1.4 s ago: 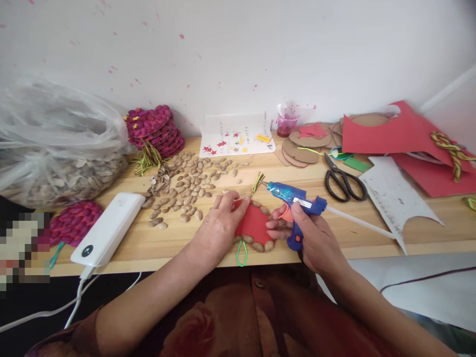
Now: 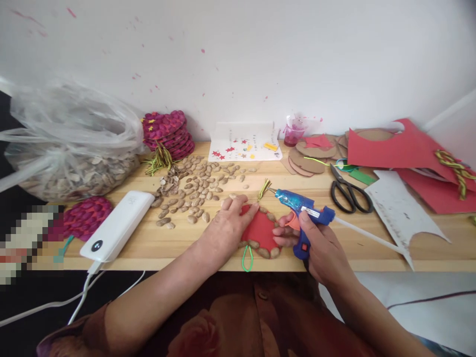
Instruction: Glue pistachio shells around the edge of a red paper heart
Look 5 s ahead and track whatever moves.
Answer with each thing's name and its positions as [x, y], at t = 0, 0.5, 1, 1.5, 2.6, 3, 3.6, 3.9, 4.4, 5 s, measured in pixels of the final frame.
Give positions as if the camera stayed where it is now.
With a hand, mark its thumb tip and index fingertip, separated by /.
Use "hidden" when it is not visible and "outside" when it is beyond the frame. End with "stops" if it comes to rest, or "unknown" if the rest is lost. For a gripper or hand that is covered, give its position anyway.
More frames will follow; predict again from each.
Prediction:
blue hot glue gun: [306, 209] [304, 207] [304, 207] [304, 207] [362, 207] [319, 197] [326, 203] [320, 201] [328, 202] [329, 200]
red paper heart with shell border: [257, 229] [257, 229] [257, 229] [257, 229] [271, 240] [259, 229] stops
left hand: [242, 222]/[256, 206] [244, 223]/[256, 206] [244, 225]/[257, 207] [245, 226]/[257, 207] [276, 221]/[298, 205] [249, 255]/[249, 210] [239, 228]/[254, 192] [238, 228]/[258, 196] [247, 215]/[256, 213] [258, 205]/[265, 209]
right hand: [299, 210]/[288, 221] [297, 211]/[288, 220] [297, 211]/[288, 220] [298, 210]/[288, 220] [372, 210]/[339, 216] [323, 196]/[303, 199] [323, 205]/[307, 203] [318, 202]/[303, 205] [332, 201]/[310, 207] [331, 199]/[310, 205]

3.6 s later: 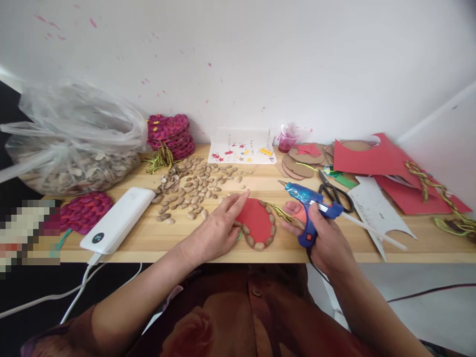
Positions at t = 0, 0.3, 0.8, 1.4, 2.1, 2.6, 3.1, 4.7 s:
left hand: [236, 223]/[250, 190] [235, 224]/[254, 194] [244, 212]/[252, 210] [253, 203]/[259, 207] [260, 202]/[267, 207] [252, 200]/[259, 198] [189, 194]/[182, 204] [179, 198]/[185, 195]

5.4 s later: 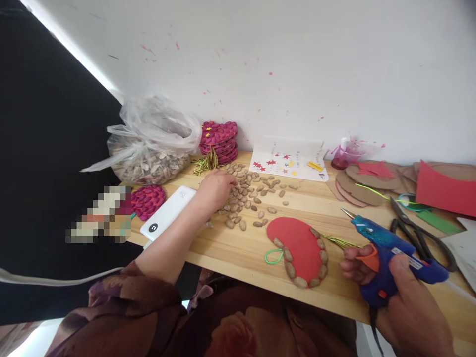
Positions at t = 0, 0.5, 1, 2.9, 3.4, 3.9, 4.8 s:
left hand: [231, 185]/[236, 187] [228, 186]/[233, 188] [229, 187]/[238, 186] [231, 181]/[233, 184] [222, 183]/[227, 185] [227, 189]/[230, 189] [257, 197]/[256, 201]

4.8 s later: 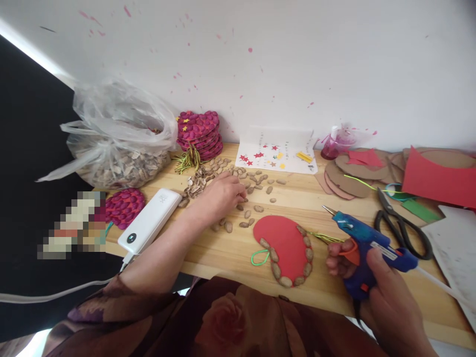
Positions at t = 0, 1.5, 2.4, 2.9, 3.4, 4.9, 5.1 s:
blue hot glue gun: [370, 240] hidden [367, 240] [367, 240] [368, 241] [422, 269] [461, 282]
pistachio shell: hidden hidden hidden hidden [231, 173] [274, 246] [276, 252]
left hand: [243, 196]/[242, 199] [224, 178]/[228, 179] [218, 174]/[219, 178] [218, 179]/[221, 181] [234, 178]/[229, 178] [278, 257]/[270, 244] [279, 263]/[271, 248]

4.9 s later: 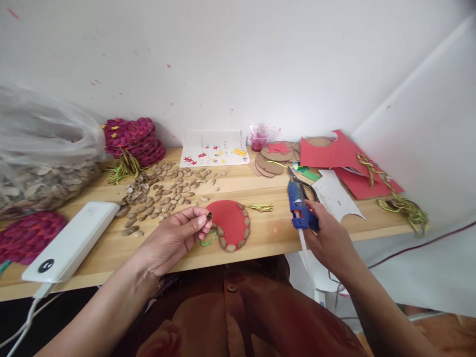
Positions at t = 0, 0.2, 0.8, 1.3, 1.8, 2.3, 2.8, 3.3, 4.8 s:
blue hot glue gun: [298, 201] [319, 204] [331, 205] [330, 206] [330, 208] stops
black scissors: [303, 186] [303, 186] [303, 186] [297, 186] [295, 178] [244, 208] [252, 214] [249, 218] [245, 235]
pistachio shell: [209, 215] [212, 220] [215, 224] [214, 220] [212, 217] [223, 231] [224, 222] [222, 224] [213, 226]
left hand: [210, 220]/[207, 216] [212, 225]/[210, 220] [213, 228]/[213, 223] [212, 224]/[212, 221] [211, 221]/[212, 220] [224, 232]/[226, 234] [227, 229]/[222, 224] [222, 231]/[221, 225] [216, 230]/[214, 226]
right hand: [299, 220]/[299, 202] [321, 220]/[322, 204] [337, 217]/[337, 203] [300, 193]/[302, 190] [285, 187]/[291, 184] [222, 234]/[227, 229] [227, 217]/[228, 224] [224, 223]/[226, 233] [237, 246]/[250, 240]

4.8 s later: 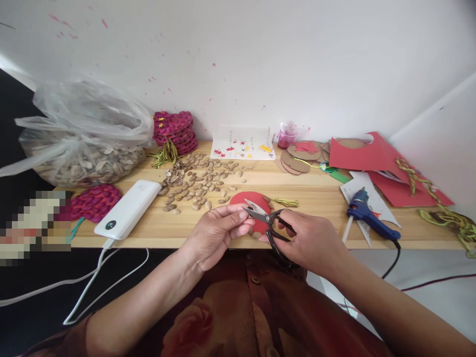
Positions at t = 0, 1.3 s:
black scissors: [272, 224] [295, 209]
pistachio shell: [248, 210] [271, 193]
left hand: [250, 214]/[248, 210] [270, 194]/[271, 189]
right hand: [266, 232]/[278, 229] [284, 209]/[307, 219]

